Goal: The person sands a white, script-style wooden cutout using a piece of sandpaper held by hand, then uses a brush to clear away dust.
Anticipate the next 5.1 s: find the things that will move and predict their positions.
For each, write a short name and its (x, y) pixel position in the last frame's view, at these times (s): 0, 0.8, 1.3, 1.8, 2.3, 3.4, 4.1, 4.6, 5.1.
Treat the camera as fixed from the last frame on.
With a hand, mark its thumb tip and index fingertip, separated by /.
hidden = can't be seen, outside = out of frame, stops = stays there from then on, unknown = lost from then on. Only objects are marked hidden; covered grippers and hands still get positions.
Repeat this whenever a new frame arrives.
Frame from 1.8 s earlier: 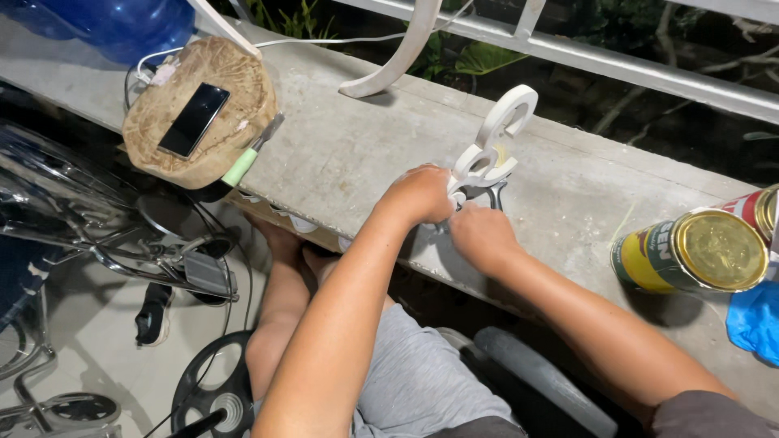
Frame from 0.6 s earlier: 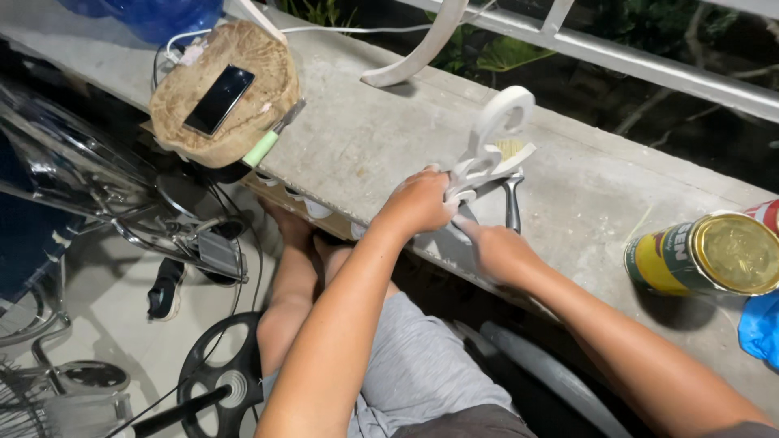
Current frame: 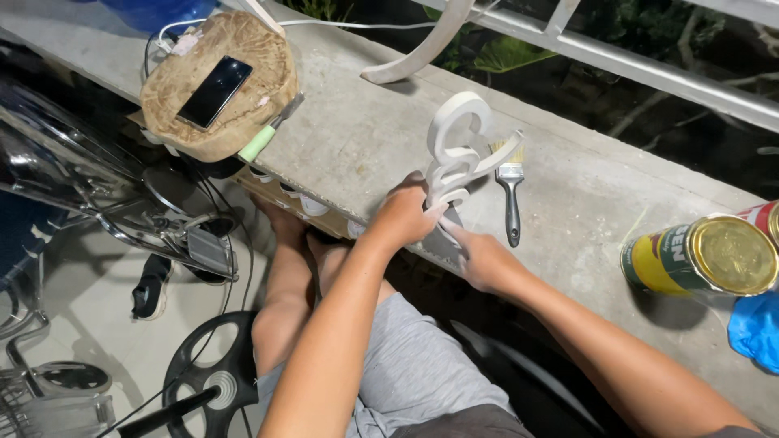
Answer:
white script wooden cutout: (458, 162) (405, 176) (398, 185) (389, 193) (389, 201) (389, 207) (384, 213) stops
gray sandpaper piece: (448, 226) (432, 229) (428, 221) (424, 231) (427, 228) (431, 217) (432, 223) stops
left hand: (439, 203)/(424, 191) (427, 198)/(403, 183) (422, 200)/(398, 186) (421, 210)/(392, 192) (417, 217)/(390, 199) (415, 225)/(391, 216) (415, 224)/(385, 209) stops
right hand: (458, 253)/(439, 222) (431, 241)/(419, 223) (417, 222)/(420, 225) (413, 245)/(418, 253) (412, 240)/(416, 245) (414, 240)/(415, 237) (420, 235)/(429, 235) (428, 236)/(441, 240) (424, 238)/(436, 241)

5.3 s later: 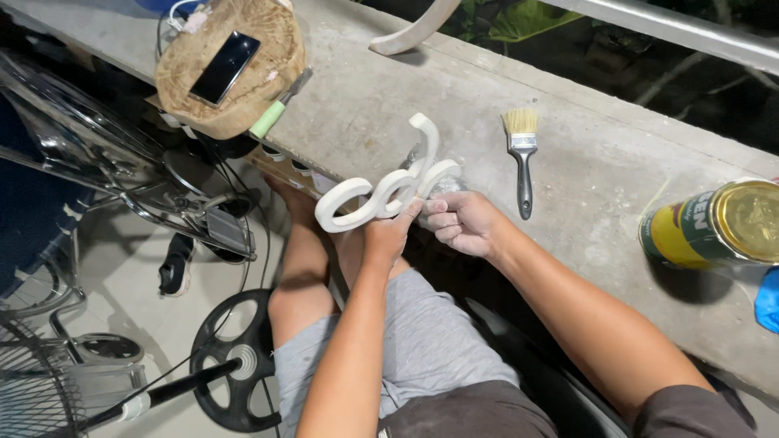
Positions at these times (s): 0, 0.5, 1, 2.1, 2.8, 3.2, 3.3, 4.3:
white script wooden cutout: (391, 189) (401, 194) (402, 199) (432, 165) (436, 154) (415, 153) (424, 151) (413, 152)
gray sandpaper piece: (436, 185) (449, 164) (442, 168) (454, 162) (459, 146) (443, 165) (448, 152) (433, 154)
left hand: (428, 202)/(394, 184) (430, 209)/(402, 187) (382, 213)/(322, 170) (436, 150)/(441, 138) (436, 149)/(437, 132) (427, 144)/(426, 129) (424, 142)/(424, 126) (422, 133)/(419, 114)
right hand: (430, 202)/(441, 207) (442, 174)/(446, 189) (437, 180)/(438, 192) (440, 176)/(441, 198) (426, 171)/(425, 192) (425, 176)/(428, 190) (422, 180)/(431, 197) (428, 183)/(419, 191)

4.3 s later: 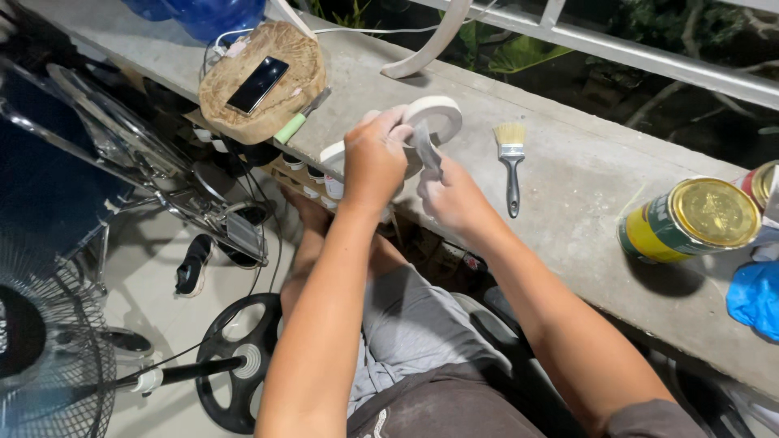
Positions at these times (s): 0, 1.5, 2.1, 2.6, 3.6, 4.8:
white script wooden cutout: (409, 146) (405, 137) (398, 129) (404, 138) (402, 145) (396, 158)
gray sandpaper piece: (426, 148) (416, 112) (414, 127) (417, 117) (413, 121) (428, 150)
left hand: (416, 130)/(415, 114) (403, 133)/(399, 117) (398, 134)/(392, 117) (399, 137)/(392, 121) (399, 146)/(393, 131) (387, 141)/(379, 125)
right hand: (422, 173)/(414, 180) (401, 146)/(413, 151) (403, 154)/(411, 158) (405, 152)/(413, 154) (401, 173)/(410, 185) (421, 168)/(421, 176)

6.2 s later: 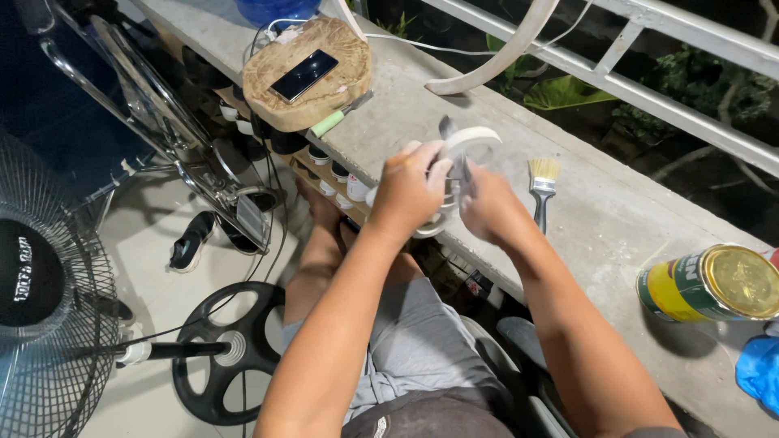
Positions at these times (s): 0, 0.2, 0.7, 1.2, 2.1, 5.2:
white script wooden cutout: (450, 174) (436, 166) (438, 164) (431, 173) (433, 173) (473, 137)
gray sandpaper piece: (458, 156) (448, 174) (458, 151) (449, 159) (439, 158) (432, 195)
left hand: (440, 161)/(438, 146) (431, 158)/(429, 145) (433, 158)/(430, 145) (428, 157)/(427, 142) (425, 152)/(422, 140) (420, 176)/(434, 174)
right hand: (458, 200)/(450, 181) (460, 203)/(440, 180) (443, 189)/(448, 195) (452, 194)/(444, 177) (456, 185)/(444, 166) (423, 223)/(431, 230)

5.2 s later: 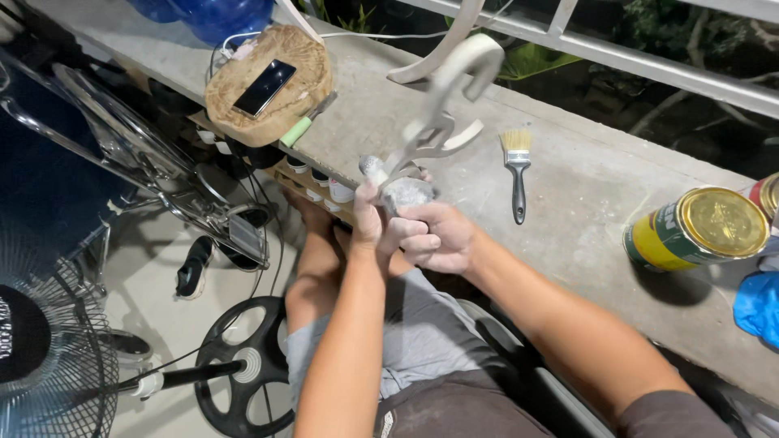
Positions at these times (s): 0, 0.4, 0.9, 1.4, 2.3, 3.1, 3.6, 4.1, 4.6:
white script wooden cutout: (432, 124) (434, 133) (431, 131) (428, 140) (423, 134) (417, 134) (443, 150) (446, 145) (426, 147)
gray sandpaper piece: (402, 189) (396, 188) (386, 189) (373, 184) (391, 197) (394, 211) (396, 203) (384, 182) (399, 197)
left hand: (384, 172)/(402, 167) (397, 171)/(400, 170) (390, 168)/(395, 174) (374, 177)/(399, 174) (376, 173)/(411, 178) (369, 186)/(393, 170) (385, 187)/(400, 169) (395, 183)/(402, 177) (389, 168)/(398, 179)
right hand: (397, 217)/(406, 223) (417, 221)/(396, 202) (403, 217)/(397, 213) (385, 221)/(379, 207) (382, 221)/(391, 238) (394, 232)/(382, 231) (384, 220)/(387, 216) (411, 222)/(400, 215) (422, 224)/(395, 202)

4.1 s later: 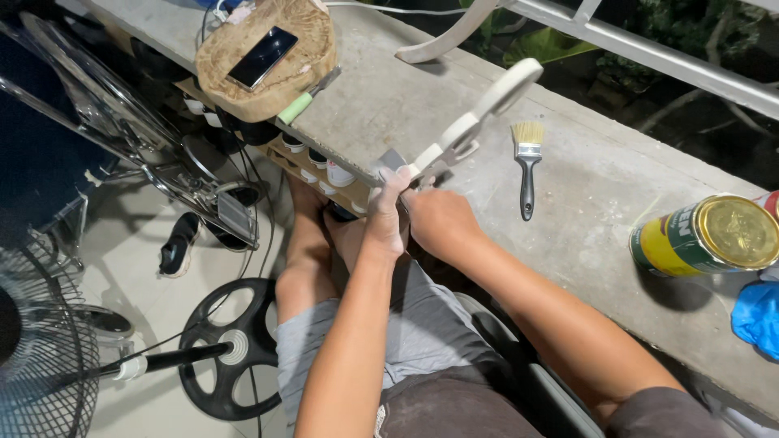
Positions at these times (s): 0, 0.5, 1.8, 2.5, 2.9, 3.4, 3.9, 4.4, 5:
white script wooden cutout: (463, 131) (443, 132) (417, 112) (433, 126) (415, 138) (398, 128) stops
gray sandpaper piece: (392, 167) (405, 183) (496, 163) (498, 171) (498, 171) (485, 156) (522, 85) (544, 115) (454, 171)
black-handled paintbrush: (527, 164) (527, 164) (527, 164) (536, 155) (556, 113) (527, 108) stops
left hand: (406, 168)/(412, 162) (403, 153)/(409, 165) (374, 153)/(404, 160) (436, 176)/(373, 147) (430, 186)/(372, 141) (412, 172)/(359, 134) (404, 175)/(353, 137) (414, 183)/(366, 136) (450, 177)/(449, 180)
right hand: (420, 211)/(408, 203) (430, 213)/(403, 188) (512, 200)/(500, 153) (543, 198)/(553, 191) (593, 156)/(580, 159) (485, 175)/(492, 151) (509, 126)/(512, 95) (535, 138)/(536, 137) (556, 155)/(570, 145)

